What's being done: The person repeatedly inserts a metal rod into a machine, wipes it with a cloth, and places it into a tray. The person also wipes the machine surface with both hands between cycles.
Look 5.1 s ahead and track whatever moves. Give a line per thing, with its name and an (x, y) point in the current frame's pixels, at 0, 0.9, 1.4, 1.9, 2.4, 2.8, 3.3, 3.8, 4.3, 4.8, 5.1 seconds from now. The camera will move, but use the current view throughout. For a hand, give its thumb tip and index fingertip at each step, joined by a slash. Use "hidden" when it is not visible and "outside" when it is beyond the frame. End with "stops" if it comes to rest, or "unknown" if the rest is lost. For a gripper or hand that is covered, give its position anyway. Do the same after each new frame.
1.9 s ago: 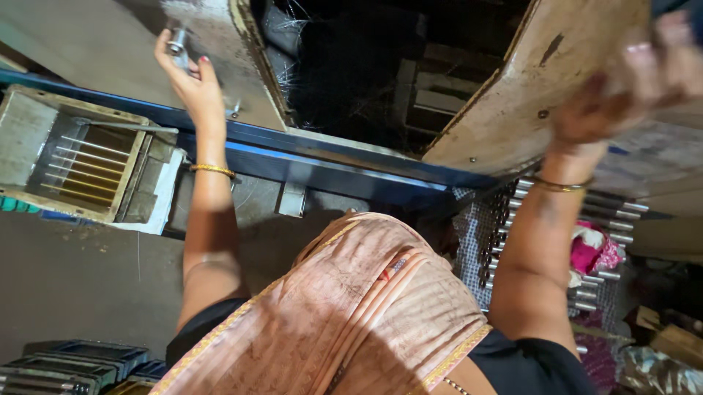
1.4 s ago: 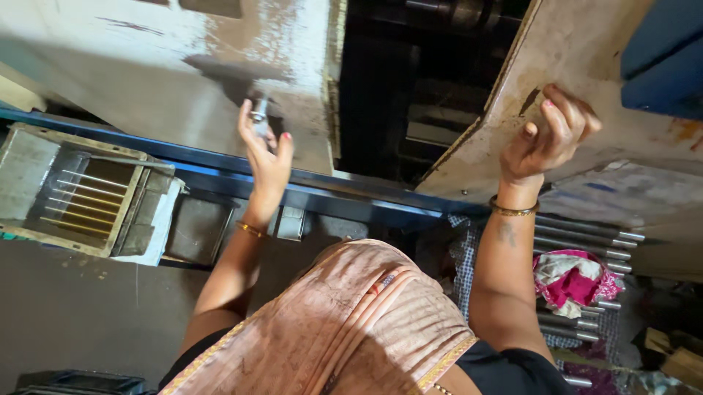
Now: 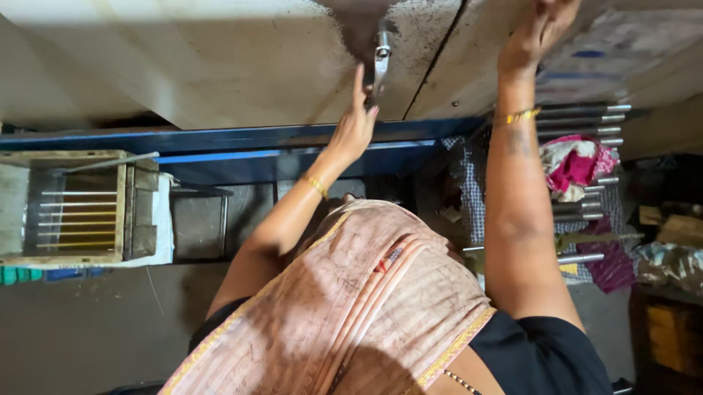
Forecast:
pink and cream floral cloth: (573, 167) (573, 167) (573, 167) (638, 178) (649, 212) (548, 190) (544, 192) (545, 197) (487, 200) (503, 220) (501, 212)
left hand: (375, 112)/(355, 71) (362, 244)/(370, 234) (373, 240)/(375, 227) (453, 232)/(456, 220) (522, 215)/(515, 212) (545, 184)/(562, 180) (561, 204)/(571, 198) (557, 190)/(565, 181) (507, 186)/(511, 176) (513, 209)/(516, 199) (523, 209)/(525, 197)

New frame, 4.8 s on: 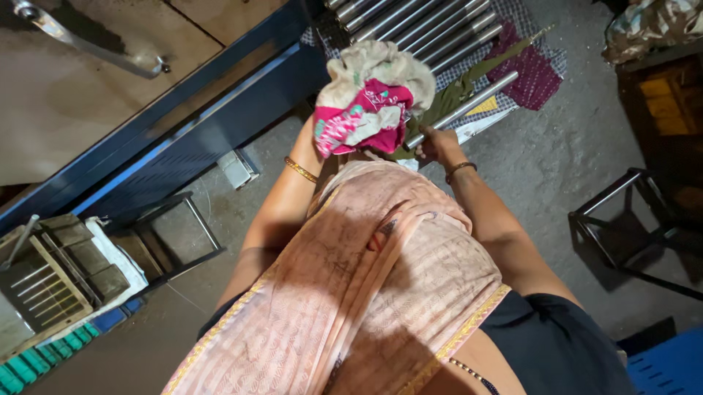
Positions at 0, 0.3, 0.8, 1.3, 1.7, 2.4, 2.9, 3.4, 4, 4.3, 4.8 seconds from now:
pink and cream floral cloth: (370, 101) (365, 93) (372, 99) (355, 69) (466, 2) outside outside outside outside (398, 52) (388, 95)
shiny steel rod: (461, 111) (461, 111) (476, 110) (497, 68) outside (345, 8) (343, 11) (318, 16) outside (385, 2) outside
left hand: (362, 87)/(369, 70) (372, 81)/(378, 63) (372, 80)/(375, 59) (363, 69)/(366, 44) outside outside outside outside outside (399, 12)/outside (430, 59)/outside
right hand: (418, 122)/(420, 136) (426, 118)/(427, 129) (439, 119)/(433, 129) (446, 131)/(450, 132) (410, 76)/(419, 50) (403, 95)/(416, 80) (416, 114)/(421, 101) (434, 91)/(446, 77) (432, 66)/(423, 50) (534, 15)/outside (420, 88)/outside

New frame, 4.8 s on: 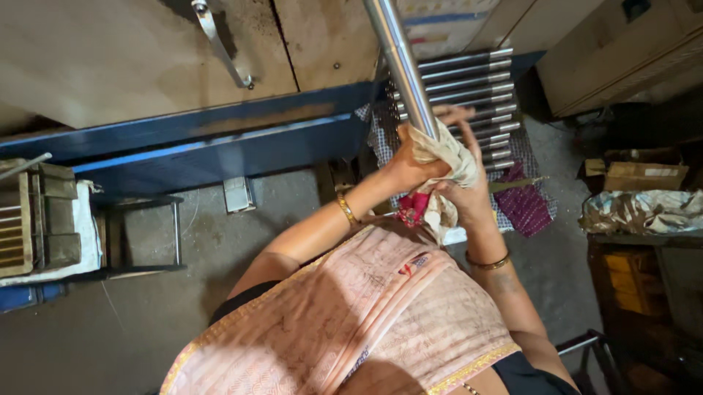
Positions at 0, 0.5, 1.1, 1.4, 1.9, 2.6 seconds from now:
pink and cream floral cloth: (437, 176) (430, 173) (435, 197) (456, 224) (472, 188) (440, 137)
shiny steel rod: (415, 99) (381, 127) (357, 132) (353, 148) (291, 139) (304, 160)
left hand: (454, 169)/(459, 120) (366, 93)/(381, 105) (350, 92)/(350, 120) (335, 104)/(336, 130) (259, 110)/(266, 128) (305, 140)/(298, 155)
right hand: (442, 187)/(462, 124) (424, 199)/(438, 157) (426, 225)/(435, 186) (441, 233)/(424, 211) (468, 181)/(470, 176) (468, 196)/(473, 201)

